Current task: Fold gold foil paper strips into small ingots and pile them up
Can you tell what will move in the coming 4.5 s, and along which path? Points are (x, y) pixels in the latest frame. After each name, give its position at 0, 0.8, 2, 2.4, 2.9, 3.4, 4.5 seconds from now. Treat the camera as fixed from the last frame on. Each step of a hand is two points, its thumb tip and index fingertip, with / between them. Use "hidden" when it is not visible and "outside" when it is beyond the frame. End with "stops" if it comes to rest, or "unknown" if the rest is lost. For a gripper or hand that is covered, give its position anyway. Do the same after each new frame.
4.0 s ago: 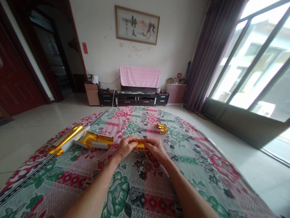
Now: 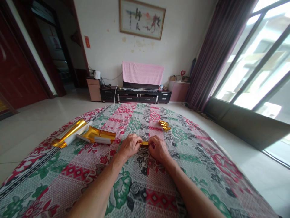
right hand: (153, 146)/(150, 146) (152, 147)/(149, 146) (152, 145)/(149, 147) (150, 146)/(148, 146) (149, 146)/(146, 147) stops

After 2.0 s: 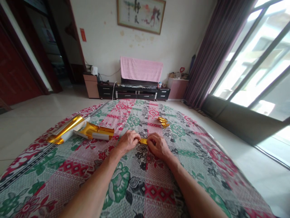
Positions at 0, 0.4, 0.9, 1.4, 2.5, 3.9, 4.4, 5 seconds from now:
small gold foil paper sheet: (143, 141) (142, 141) (142, 141) (142, 141) (140, 141) (142, 142) (145, 133) (143, 141)
left hand: (137, 140)/(140, 141) (137, 140)/(140, 141) (137, 140)/(140, 141) (136, 140)/(140, 140) (135, 139)/(140, 141) (137, 140)/(140, 140) (141, 134)/(141, 135) (144, 134)/(145, 133)
right hand: (151, 141)/(148, 143) (149, 142)/(146, 142) (148, 142)/(145, 143) (147, 142)/(144, 142) (148, 142)/(143, 143) (148, 144)/(145, 143) (147, 136)/(146, 131) (146, 138)/(143, 140)

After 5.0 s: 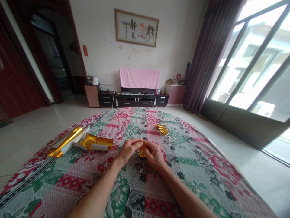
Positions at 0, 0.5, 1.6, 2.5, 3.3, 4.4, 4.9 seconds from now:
small gold foil paper sheet: (142, 150) (142, 149) (139, 145) (140, 148) (139, 150) stops
left hand: (142, 143)/(144, 142) (141, 143)/(142, 142) (137, 139)/(138, 138) (137, 142)/(137, 144) (135, 144)/(135, 146) stops
right hand: (145, 148)/(142, 149) (144, 147)/(142, 145) (143, 148)/(140, 149) (145, 150)/(142, 149) (144, 151)/(141, 149) (142, 152)/(139, 154) (143, 156)/(137, 157)

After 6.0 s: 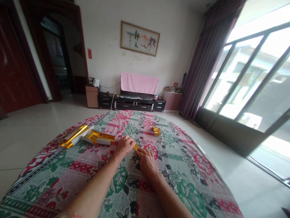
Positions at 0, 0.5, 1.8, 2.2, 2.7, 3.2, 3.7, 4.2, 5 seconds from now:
small gold foil paper sheet: (136, 148) (137, 147) (139, 142) (138, 141) (136, 143) (138, 140) (138, 141) stops
left hand: (134, 143)/(133, 144) (132, 144)/(132, 144) (133, 140)/(134, 139) (133, 139)/(134, 138) (134, 137)/(136, 137) (135, 137)/(136, 141) (135, 138)/(137, 140) stops
right hand: (141, 158)/(135, 153) (141, 157)/(135, 152) (145, 149)/(146, 143) (141, 142)/(144, 136) (142, 143)/(143, 136) (141, 142)/(144, 135) (142, 140)/(143, 136) (142, 140)/(142, 137) (140, 142)/(141, 137)

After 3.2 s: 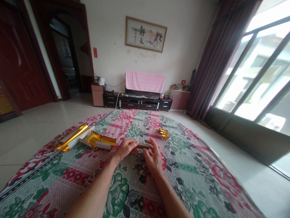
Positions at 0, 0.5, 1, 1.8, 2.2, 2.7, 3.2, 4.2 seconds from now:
left hand: (138, 142)/(140, 147) (139, 143)/(141, 145) (140, 147)/(141, 148) (139, 145)/(141, 148) (139, 142)/(139, 145) (142, 145)/(142, 147) (144, 148)/(144, 140) (142, 146)/(143, 144)

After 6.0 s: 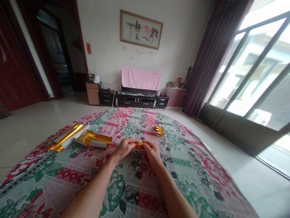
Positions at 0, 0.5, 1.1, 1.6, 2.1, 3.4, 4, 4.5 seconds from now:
right hand: (144, 143)/(142, 142) (144, 145)/(142, 142) (144, 142)/(141, 142) (143, 144)/(141, 143) (141, 145)/(139, 146) (141, 146)/(139, 148) (143, 145)/(139, 145) (142, 146)/(139, 145)

